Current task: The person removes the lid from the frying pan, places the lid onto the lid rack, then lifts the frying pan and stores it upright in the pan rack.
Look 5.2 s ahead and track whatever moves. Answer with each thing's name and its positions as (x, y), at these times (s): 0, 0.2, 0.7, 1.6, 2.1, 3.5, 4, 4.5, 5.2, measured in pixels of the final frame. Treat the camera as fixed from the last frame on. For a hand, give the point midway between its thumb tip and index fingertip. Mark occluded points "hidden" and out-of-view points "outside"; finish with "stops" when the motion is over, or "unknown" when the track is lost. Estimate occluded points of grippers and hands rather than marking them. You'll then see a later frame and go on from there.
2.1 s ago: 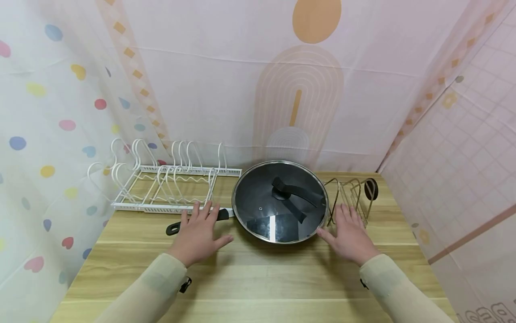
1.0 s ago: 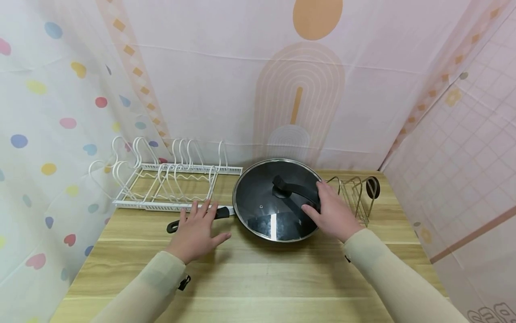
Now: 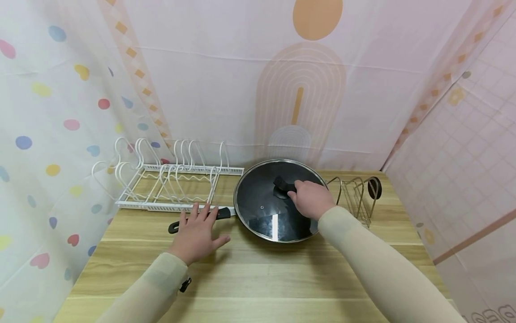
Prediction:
glass lid with black handle: (282, 200) (282, 200) (282, 200) (283, 200) (285, 197) (293, 184) (297, 177) (302, 171) (314, 167)
right hand: (281, 190) (280, 192) (279, 192) (279, 188) (282, 188) (291, 183) (295, 183) (297, 181) (307, 177)

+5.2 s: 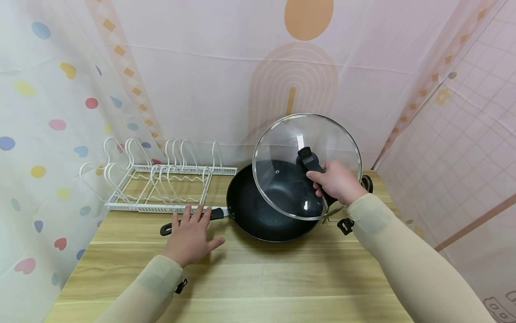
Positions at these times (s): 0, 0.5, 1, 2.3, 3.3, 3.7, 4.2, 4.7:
glass lid with black handle: (307, 166) (314, 165) (326, 164) (352, 163) (363, 166) (367, 166) (371, 167) (374, 167)
right hand: (300, 177) (304, 175) (312, 173) (332, 171) (342, 173) (346, 173) (348, 174) (351, 173)

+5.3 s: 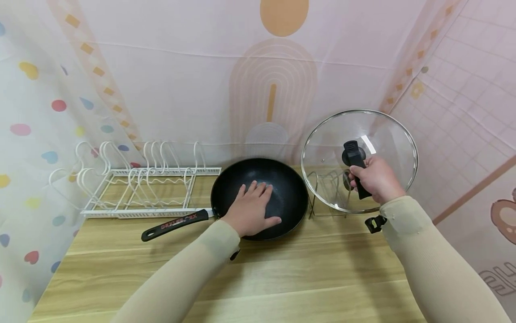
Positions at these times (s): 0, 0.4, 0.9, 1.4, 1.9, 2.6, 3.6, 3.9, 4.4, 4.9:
glass lid with black handle: (360, 161) (364, 160) (368, 160) (373, 159) (377, 159) (379, 161) (376, 164) (376, 165) (373, 167) (370, 170)
right hand: (338, 169) (342, 168) (346, 168) (350, 168) (353, 167) (353, 170) (351, 174) (350, 175) (349, 176) (346, 180)

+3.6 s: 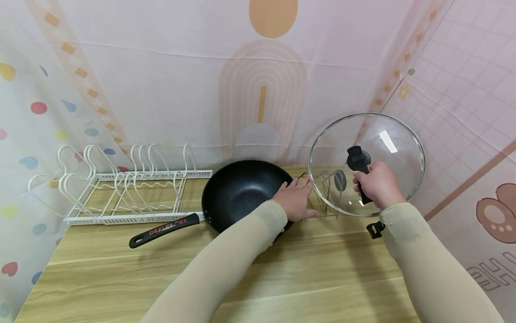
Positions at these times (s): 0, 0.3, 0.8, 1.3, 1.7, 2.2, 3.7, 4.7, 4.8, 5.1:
glass lid with black handle: (367, 164) (366, 165) (364, 167) (360, 170) (358, 171) (354, 175) (347, 175) (339, 170) stops
right hand: (343, 174) (342, 175) (341, 176) (338, 180) (336, 181) (333, 185) (324, 180) (313, 179) (312, 180) (307, 184)

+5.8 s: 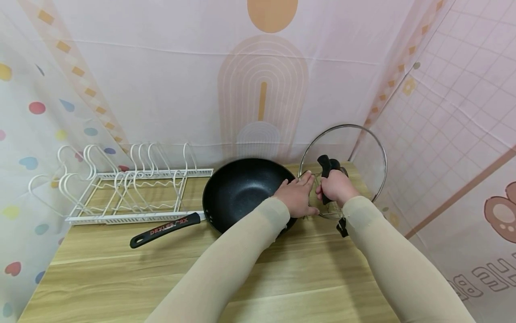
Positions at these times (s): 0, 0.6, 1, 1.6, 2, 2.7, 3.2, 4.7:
right hand: (306, 183) (306, 183) (306, 183) (307, 182) (307, 182) (309, 181) (311, 179) (311, 168)

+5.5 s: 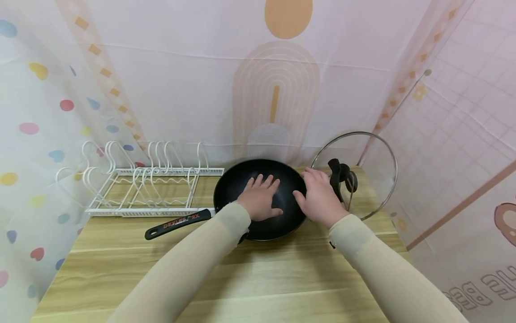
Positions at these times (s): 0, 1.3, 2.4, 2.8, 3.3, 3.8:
right hand: (286, 183) (280, 202) (280, 204) (274, 210) (266, 213) (267, 211)

